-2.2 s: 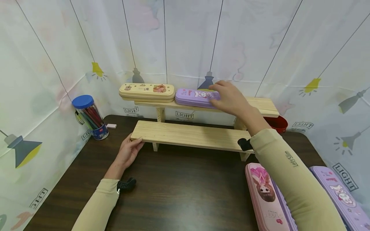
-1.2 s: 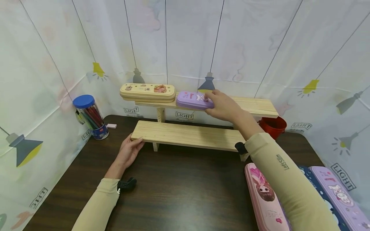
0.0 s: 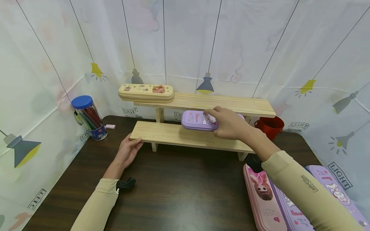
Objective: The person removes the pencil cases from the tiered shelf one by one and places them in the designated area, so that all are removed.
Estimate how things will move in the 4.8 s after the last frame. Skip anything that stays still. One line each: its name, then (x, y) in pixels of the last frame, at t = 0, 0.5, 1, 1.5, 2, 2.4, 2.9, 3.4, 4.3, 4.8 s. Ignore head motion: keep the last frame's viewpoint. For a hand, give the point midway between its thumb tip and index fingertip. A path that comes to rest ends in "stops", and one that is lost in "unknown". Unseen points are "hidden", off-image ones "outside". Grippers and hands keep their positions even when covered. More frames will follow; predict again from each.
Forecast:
light purple cartoon pencil case: (212, 121) (208, 136) (204, 155) (202, 170) (208, 177) (212, 184) (220, 195) (220, 198) (240, 198) (240, 198)
right hand: (214, 122) (209, 136) (208, 154) (207, 168) (209, 175) (211, 179) (213, 185) (207, 178) (231, 173) (226, 167)

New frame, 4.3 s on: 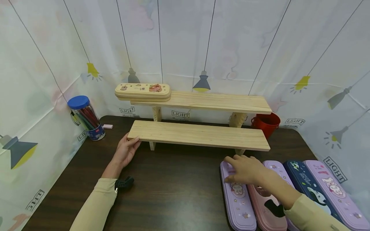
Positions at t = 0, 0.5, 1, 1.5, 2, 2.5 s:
right hand: (229, 170) (223, 164) (201, 141) (184, 111) (175, 94) unknown

